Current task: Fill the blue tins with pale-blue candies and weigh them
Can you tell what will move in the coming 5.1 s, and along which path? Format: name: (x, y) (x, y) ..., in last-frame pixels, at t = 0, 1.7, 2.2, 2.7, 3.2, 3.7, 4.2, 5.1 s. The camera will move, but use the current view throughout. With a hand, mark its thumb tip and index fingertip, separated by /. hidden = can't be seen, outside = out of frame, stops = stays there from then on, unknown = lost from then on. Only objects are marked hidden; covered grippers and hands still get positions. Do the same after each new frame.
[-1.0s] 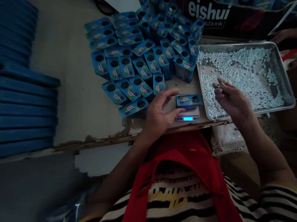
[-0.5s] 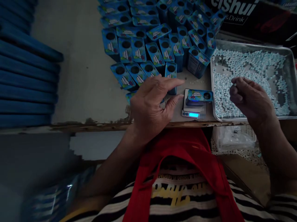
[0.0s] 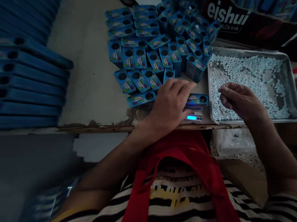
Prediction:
blue candy tin: (169, 75) (194, 100) (195, 97) stops
right hand: (217, 87)/(220, 92) (198, 102)/(201, 106) (217, 106)/(214, 91) (227, 94)/(227, 93) (226, 94)/(231, 97) (204, 97)/(199, 99) (197, 95)/(202, 93) (219, 94)/(225, 95)

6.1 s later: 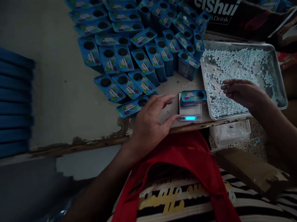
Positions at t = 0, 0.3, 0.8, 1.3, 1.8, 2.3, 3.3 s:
left hand: (179, 114)/(177, 97) (181, 112)/(178, 92) (183, 110)/(181, 91) (181, 109)/(181, 96) (186, 101)/(189, 84) (191, 104)/(195, 85) (195, 100)/(197, 90)
right hand: (223, 88)/(225, 83) (215, 86)/(216, 89) (202, 91)/(197, 89) (202, 92)/(201, 85) (219, 101)/(217, 92) (214, 104)/(211, 104) (204, 95)/(204, 94)

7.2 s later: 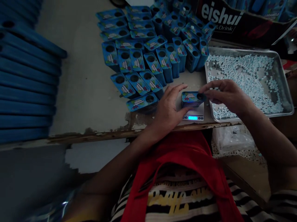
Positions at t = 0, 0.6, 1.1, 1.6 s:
blue candy tin: (193, 98) (197, 99) (198, 97) (125, 79)
blue candy tin: (192, 52) (192, 52) (191, 52) (198, 103)
left hand: (188, 106)/(187, 87) (193, 106)/(195, 87) (195, 104)/(198, 91) (150, 90)/(133, 65)
right hand: (202, 93)/(202, 93) (198, 60)/(199, 57) (191, 60)/(196, 57) (206, 103)/(206, 104)

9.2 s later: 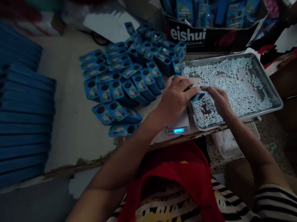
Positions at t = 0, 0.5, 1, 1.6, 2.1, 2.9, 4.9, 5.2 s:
blue candy tin: (197, 96) (201, 92) (199, 92) (178, 112) (175, 114) (180, 110) hidden hidden
left hand: (189, 93)/(199, 92) (196, 88)/(202, 89) (193, 90)/(194, 85) (181, 119)/(172, 109) (168, 118)/(160, 107) (180, 117)/(171, 107) outside (102, 134)/(95, 124)
right hand: (207, 84)/(202, 92) (207, 90)/(206, 90) (204, 92)/(203, 91) (200, 96)/(200, 93) (205, 107)/(204, 105) (207, 108)/(208, 102) (211, 95)/(212, 94) (210, 98)/(211, 95)

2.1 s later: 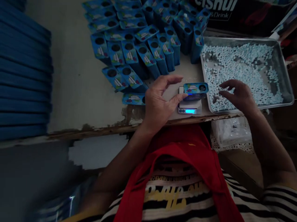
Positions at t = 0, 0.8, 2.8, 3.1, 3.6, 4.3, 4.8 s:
blue candy tin: (134, 99) (134, 99) (134, 99) (134, 99) (155, 104) (187, 91) (187, 91)
left hand: (187, 93)/(181, 78) (193, 97)/(187, 84) outside (115, 99)/(107, 85) (158, 106)/(155, 96) (149, 97)/(147, 90) (155, 104)/(159, 98)
right hand: (219, 91)/(219, 88) (222, 92)/(223, 87) (227, 79)/(229, 79) (225, 82)/(226, 80) (222, 82)/(221, 80) (211, 87)/(212, 81) (225, 81)/(228, 81)

